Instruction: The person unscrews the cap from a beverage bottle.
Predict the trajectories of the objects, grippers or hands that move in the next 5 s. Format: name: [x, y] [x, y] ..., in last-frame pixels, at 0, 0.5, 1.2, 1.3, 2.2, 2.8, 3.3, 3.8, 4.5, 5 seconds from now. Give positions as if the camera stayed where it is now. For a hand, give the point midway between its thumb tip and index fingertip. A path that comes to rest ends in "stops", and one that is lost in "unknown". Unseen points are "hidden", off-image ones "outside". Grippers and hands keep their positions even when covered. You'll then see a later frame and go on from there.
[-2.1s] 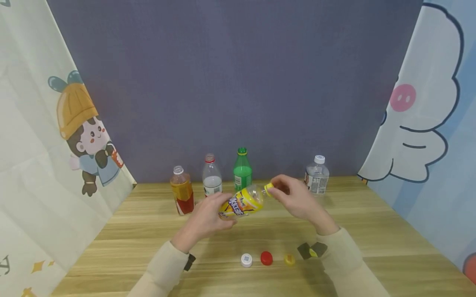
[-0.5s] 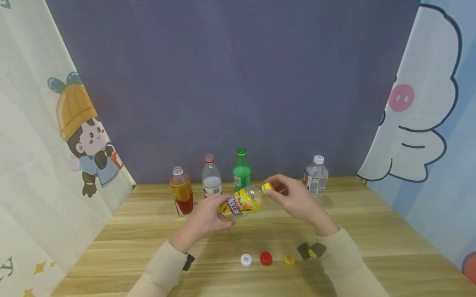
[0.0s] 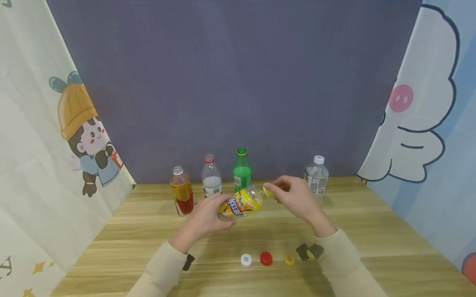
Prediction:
bright yellow bottle cap: [268, 191] [267, 188] [268, 190] [268, 191] [267, 190] [268, 189] [269, 188] [279, 191] [295, 217] [300, 236]
left hand: [235, 212] [235, 212] [235, 212] [235, 213] [236, 213] [236, 213] [236, 213] [238, 214] [241, 212] [248, 209]
right hand: [270, 189] [269, 190] [271, 187] [270, 188] [270, 184] [270, 189] [270, 189] [279, 193] [296, 222] [301, 240]

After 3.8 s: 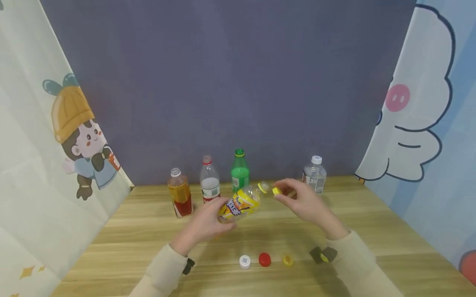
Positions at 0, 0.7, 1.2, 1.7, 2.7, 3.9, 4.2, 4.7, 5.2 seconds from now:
yellow-label plastic bottle: [239, 205] [235, 205] [238, 200] [243, 196] [257, 187] [273, 185] stops
bright yellow bottle cap: [277, 191] [293, 217] [298, 236] [302, 249] [305, 259] stops
left hand: [236, 215] [239, 213] [246, 210] [254, 204] [266, 197] [275, 194] stops
right hand: [277, 194] [294, 222] [299, 240] [307, 256] [313, 264] [309, 201] [316, 186] [319, 172] [317, 168]

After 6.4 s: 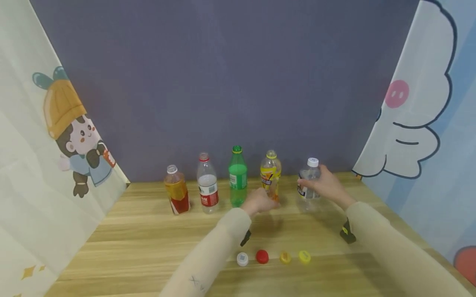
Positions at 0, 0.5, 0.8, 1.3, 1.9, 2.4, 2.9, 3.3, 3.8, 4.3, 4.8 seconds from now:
clear bottle with blue and white label: [309, 185] [299, 197] [290, 200] [275, 200] [261, 191] [258, 196] [254, 200] stops
white bottle cap: [313, 162] [300, 172] [293, 175] [287, 171] [281, 164] [280, 173] [280, 183] stops
left hand: [278, 206] [279, 204] [278, 205] [272, 206] [260, 205] [252, 211] [245, 212] stops
right hand: [311, 174] [297, 186] [288, 191] [278, 186] [267, 180] [272, 180] [282, 183] [279, 186] stops

